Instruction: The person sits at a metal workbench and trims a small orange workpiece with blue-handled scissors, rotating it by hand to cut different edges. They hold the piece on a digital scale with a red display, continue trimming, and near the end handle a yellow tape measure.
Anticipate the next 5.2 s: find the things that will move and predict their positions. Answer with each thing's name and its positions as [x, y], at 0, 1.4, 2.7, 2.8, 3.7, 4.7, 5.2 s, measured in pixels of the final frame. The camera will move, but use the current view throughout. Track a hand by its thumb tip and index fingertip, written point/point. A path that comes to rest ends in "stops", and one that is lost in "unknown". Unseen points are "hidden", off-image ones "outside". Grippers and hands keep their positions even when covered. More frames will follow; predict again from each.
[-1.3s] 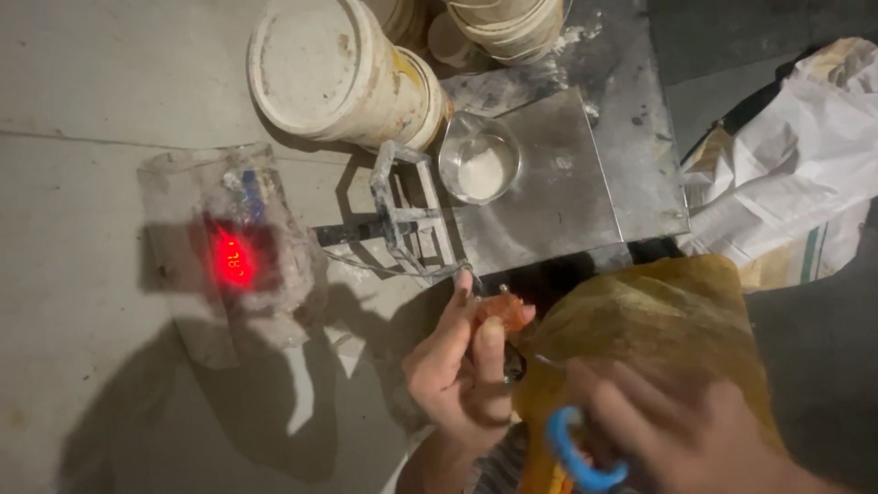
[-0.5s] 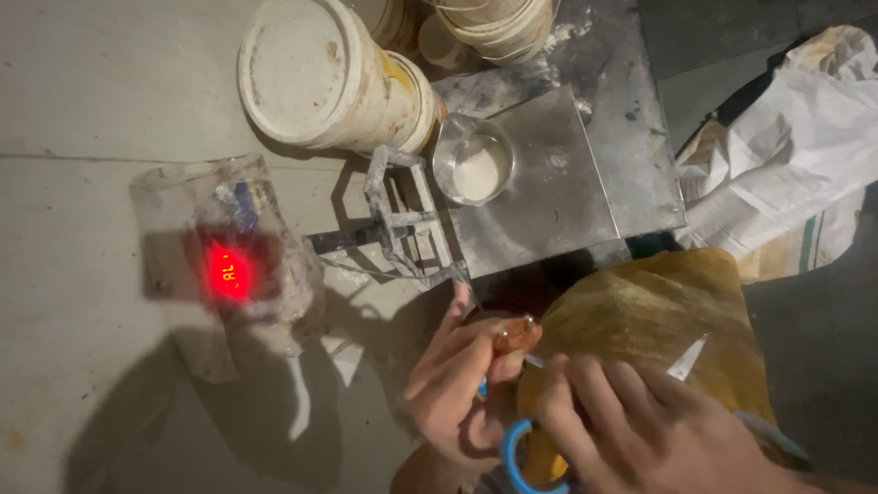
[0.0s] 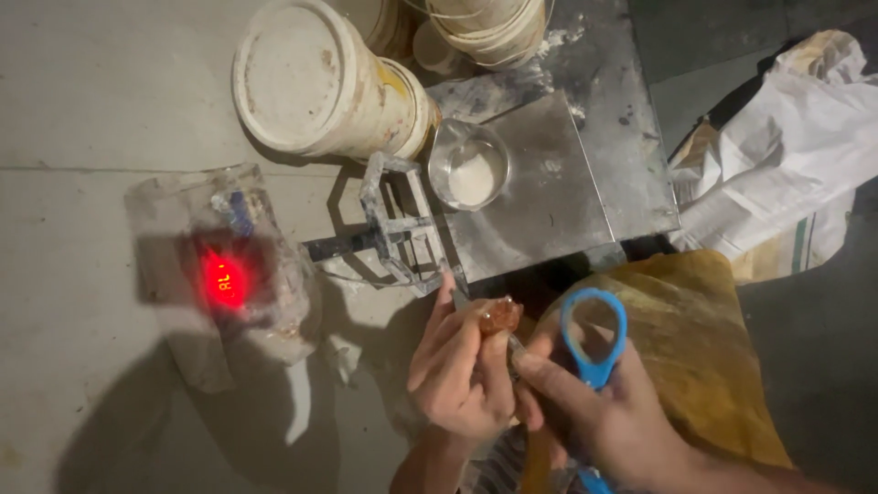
blue-handled scissors: [594, 384] [547, 422] [520, 429] [531, 422] [604, 467] [677, 357] [639, 339]
orange electrical plug with cord: [499, 316] [488, 330] [495, 331] [490, 331] [508, 414] [560, 445] [536, 350]
left hand: [492, 327]/[496, 310] [476, 354]/[466, 320] [481, 354]/[489, 322] [476, 356]/[479, 325] [507, 415]/[521, 385] [538, 465]/[519, 459] [503, 364]/[516, 346]
right hand: [530, 366]/[534, 369] [546, 426]/[531, 359] [558, 421]/[546, 352] [558, 416]/[543, 370] [547, 423]/[538, 382] [596, 447]/[569, 440] [562, 378]/[565, 342]

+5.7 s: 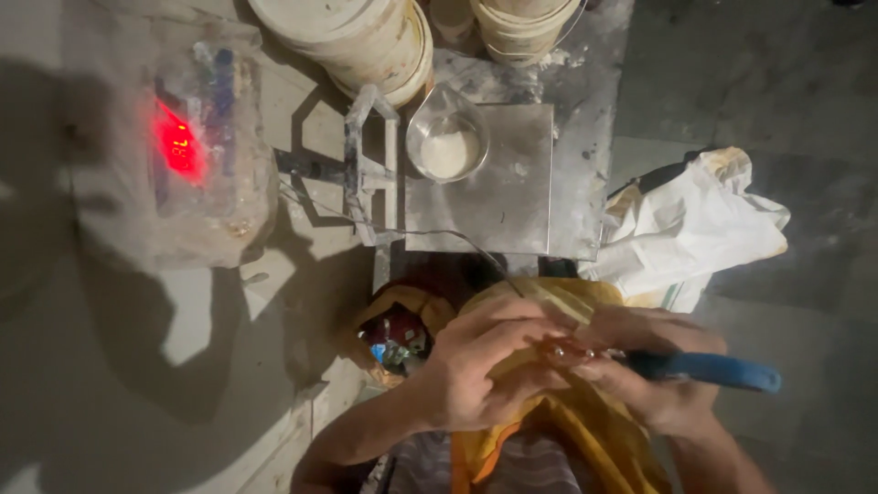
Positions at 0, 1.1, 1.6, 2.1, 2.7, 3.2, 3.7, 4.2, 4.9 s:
blue-handled scissors: [665, 366] [601, 211] [551, 198] [525, 200] stops
orange electrical plug with cord: [565, 353] [488, 242] [494, 223] [514, 202] [598, 255] [666, 256] [684, 260] [669, 270] [644, 270]
left hand: [563, 378]/[563, 341] [475, 232]/[491, 238] [484, 218]/[487, 213] [506, 197]/[513, 205] [591, 261]/[590, 256] [636, 306]/[633, 247] [647, 299]/[646, 264] [658, 305]/[658, 262] [652, 279]/[644, 280]
right hand: [582, 366]/[586, 336] [589, 181]/[583, 192] [544, 180]/[542, 183] [548, 196]/[544, 201] [600, 275]/[596, 261] [677, 266]/[668, 258] [710, 269]/[688, 262] [686, 278]/[669, 271] [653, 282]/[649, 270]

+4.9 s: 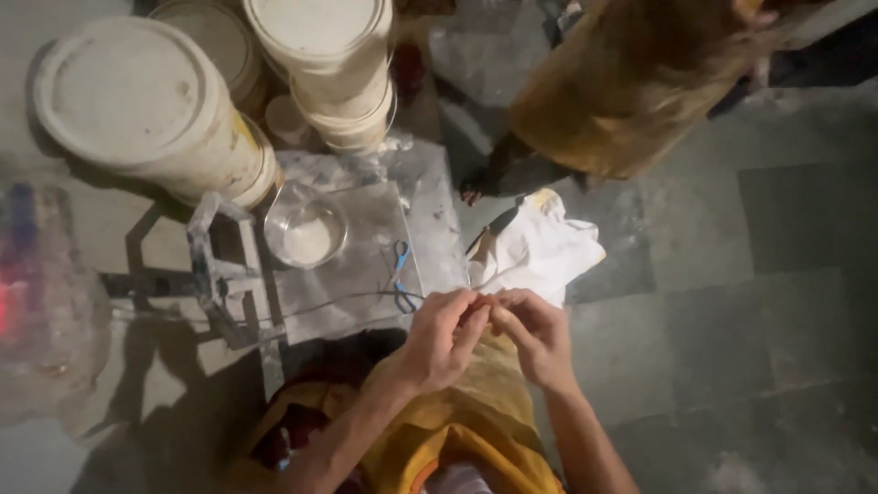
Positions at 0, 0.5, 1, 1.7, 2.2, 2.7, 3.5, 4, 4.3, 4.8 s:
orange electrical plug with cord: [484, 305] [485, 311] [483, 321] [450, 306] [445, 325] [457, 365] [466, 371] [469, 364] stops
yellow tape roll: hidden [688, 96] [688, 96] [688, 96] [571, 250] [465, 348] [460, 354] [464, 348] stops
left hand: [485, 310]/[483, 313] [487, 316]/[480, 315] [481, 318]/[484, 323] [446, 299]/[456, 314] [442, 324]/[454, 329] [454, 365]/[475, 371] [458, 382]/[469, 389] [460, 374]/[465, 379] [461, 373]/[471, 382] [452, 362]/[475, 357]
right hand: [498, 313]/[494, 303] [492, 319]/[490, 312] [486, 331]/[488, 324] [603, 234]/[629, 219] [556, 275]/[554, 257] [502, 371]/[501, 356] [507, 375]/[507, 362] [495, 363]/[501, 362] [511, 356]/[513, 367] [504, 390]/[505, 332]

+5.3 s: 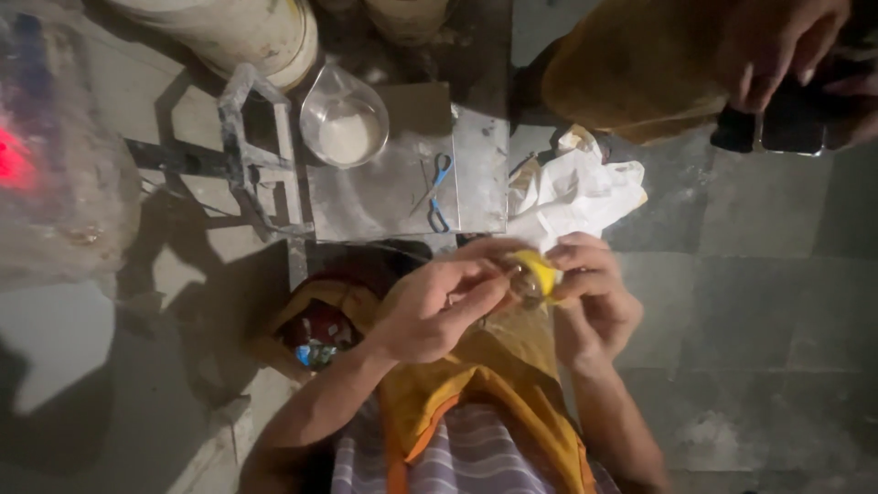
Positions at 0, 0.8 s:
orange electrical plug with cord: [510, 291] [524, 313]
yellow tape roll: [531, 276] [538, 304]
left hand: [496, 287]/[512, 295] [517, 320]/[532, 326]

